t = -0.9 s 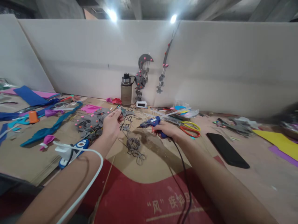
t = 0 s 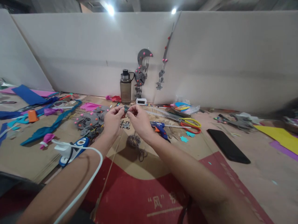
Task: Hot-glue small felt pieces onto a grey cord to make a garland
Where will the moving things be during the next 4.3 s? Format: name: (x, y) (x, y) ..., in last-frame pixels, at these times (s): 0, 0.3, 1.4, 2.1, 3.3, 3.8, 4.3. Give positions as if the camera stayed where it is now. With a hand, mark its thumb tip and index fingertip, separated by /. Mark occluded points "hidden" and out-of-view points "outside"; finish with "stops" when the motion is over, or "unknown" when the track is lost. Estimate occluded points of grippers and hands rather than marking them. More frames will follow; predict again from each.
small grey felt pieces: (126, 110) (127, 110) (131, 113) (129, 115) (130, 114) (123, 111) (112, 108)
left hand: (126, 108)/(125, 110) (127, 109)/(126, 111) (131, 111)/(130, 111) (128, 118)/(128, 119) (130, 115)/(129, 116) (121, 109)/(121, 110) (111, 107)/(111, 108)
right hand: (128, 112)/(130, 112) (130, 110)/(131, 112) (134, 112)/(134, 114) (131, 115)/(131, 117) (133, 114)/(132, 111) (127, 118)/(127, 120) (122, 148)/(118, 153)

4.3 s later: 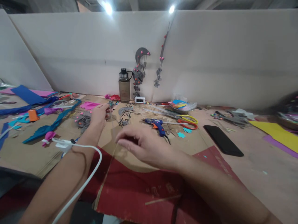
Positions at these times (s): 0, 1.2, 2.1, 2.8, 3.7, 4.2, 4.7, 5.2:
blue hot glue gun: (156, 124) hidden (147, 106) (144, 109) (147, 108) (151, 119) (155, 122) (155, 122)
small grey felt pieces: (111, 106) (114, 103) (124, 106) (126, 107) (123, 106) (125, 107) stops
left hand: (110, 105)/(109, 106) (113, 104)/(111, 104) (124, 107)/(122, 109) (127, 108)/(125, 110) (125, 107)/(121, 109) (125, 107)/(124, 108) (124, 108)/(125, 108) (127, 108)/(126, 109)

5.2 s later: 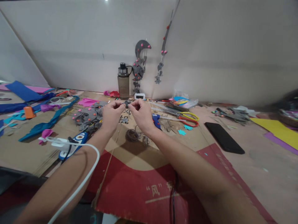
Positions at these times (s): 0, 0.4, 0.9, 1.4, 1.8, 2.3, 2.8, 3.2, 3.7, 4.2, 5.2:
blue hot glue gun: (156, 119) (156, 119) (156, 119) (156, 119) (156, 119) (153, 118) (152, 118) (151, 117) (147, 98) (140, 103) (145, 103)
small grey felt pieces: (127, 104) (128, 103) (132, 107) (132, 109) (128, 108) (113, 102) (112, 100) (115, 99) (119, 101) stops
left hand: (126, 104)/(125, 106) (127, 105)/(126, 107) (131, 108)/(131, 107) (130, 112)/(132, 111) (125, 110)/(125, 111) (112, 103)/(111, 104) (112, 101)/(109, 103) (117, 102)/(114, 103) (119, 103)/(116, 104) stops
right hand: (130, 104)/(132, 107) (130, 104)/(133, 107) (134, 106)/(135, 108) (134, 111)/(132, 111) (131, 111)/(131, 107) (129, 109)/(129, 115) (139, 123)/(143, 129) (152, 123)/(155, 123) (145, 109)/(143, 103) (139, 113)/(138, 108) (142, 112)/(140, 109)

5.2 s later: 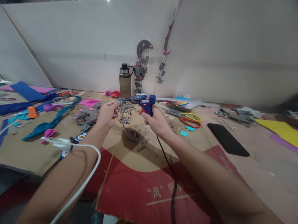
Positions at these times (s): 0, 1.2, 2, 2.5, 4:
blue hot glue gun: (146, 103) (158, 118) stops
small grey felt pieces: (122, 101) (130, 105) (131, 106) (135, 112) hidden
left hand: (123, 103)/(119, 105) (130, 106)/(129, 107) (131, 108)/(130, 109) (135, 112)/(136, 110) unknown
right hand: (144, 112)/(142, 109) (133, 107)/(134, 108) (133, 105)/(136, 105) (137, 112)/(139, 113) (147, 123)/(150, 130)

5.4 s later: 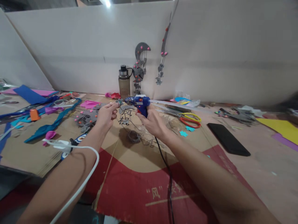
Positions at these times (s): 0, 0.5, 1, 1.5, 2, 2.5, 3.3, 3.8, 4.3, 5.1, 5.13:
blue hot glue gun: (141, 103) (138, 106) (138, 106) (139, 106) (149, 113) (156, 119) stops
small grey felt pieces: (120, 102) (121, 103) (121, 103) (121, 103) (123, 105) (130, 111) (135, 110) (136, 111) (135, 116) (121, 108) (120, 107)
left hand: (120, 104)/(118, 106) (122, 105)/(120, 106) (122, 105)/(120, 106) (121, 104)/(118, 105) (123, 106)/(121, 106) (129, 109)/(129, 109) (134, 111)/(133, 112) (137, 113)/(136, 113) (136, 117)/(136, 118) (122, 107)/(119, 108) (120, 106)/(118, 107)
right hand: (138, 112)/(138, 109) (137, 114)/(136, 107) (136, 114)/(135, 107) (137, 114)/(136, 109) (149, 118)/(152, 120) (129, 115)/(137, 109) (137, 110)/(139, 112) (139, 111)/(139, 112) (138, 115)/(139, 117) (131, 118)/(130, 121) (131, 118)/(130, 122)

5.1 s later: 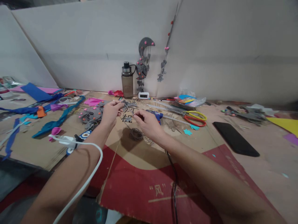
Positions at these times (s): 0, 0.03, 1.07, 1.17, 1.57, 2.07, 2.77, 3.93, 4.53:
blue hot glue gun: (157, 116) (157, 116) (155, 116) (154, 115) (149, 112) (149, 112) (155, 115) (157, 115) (154, 115)
small grey felt pieces: (124, 105) (123, 104) (118, 99) (118, 98) (91, 85) (98, 90) (99, 88) (123, 100) (131, 105)
bundle of grey cord: (136, 133) (136, 133) (137, 134) (137, 134) (137, 134) (127, 133) (126, 138) stops
left hand: (125, 104)/(122, 105) (124, 103)/(121, 104) (118, 100)/(115, 100) (118, 99)/(115, 99) (92, 88)/(91, 90) (98, 91)/(98, 93) (101, 90)/(99, 92) (122, 101)/(119, 102) (131, 106)/(126, 106)
right hand: (134, 115)/(133, 119) (134, 115)/(133, 119) (155, 114)/(160, 117) (154, 116)/(160, 118) (143, 121)/(145, 120) (130, 140)/(128, 140) (153, 115)/(160, 119) (133, 138)/(137, 139) (153, 120)/(157, 120)

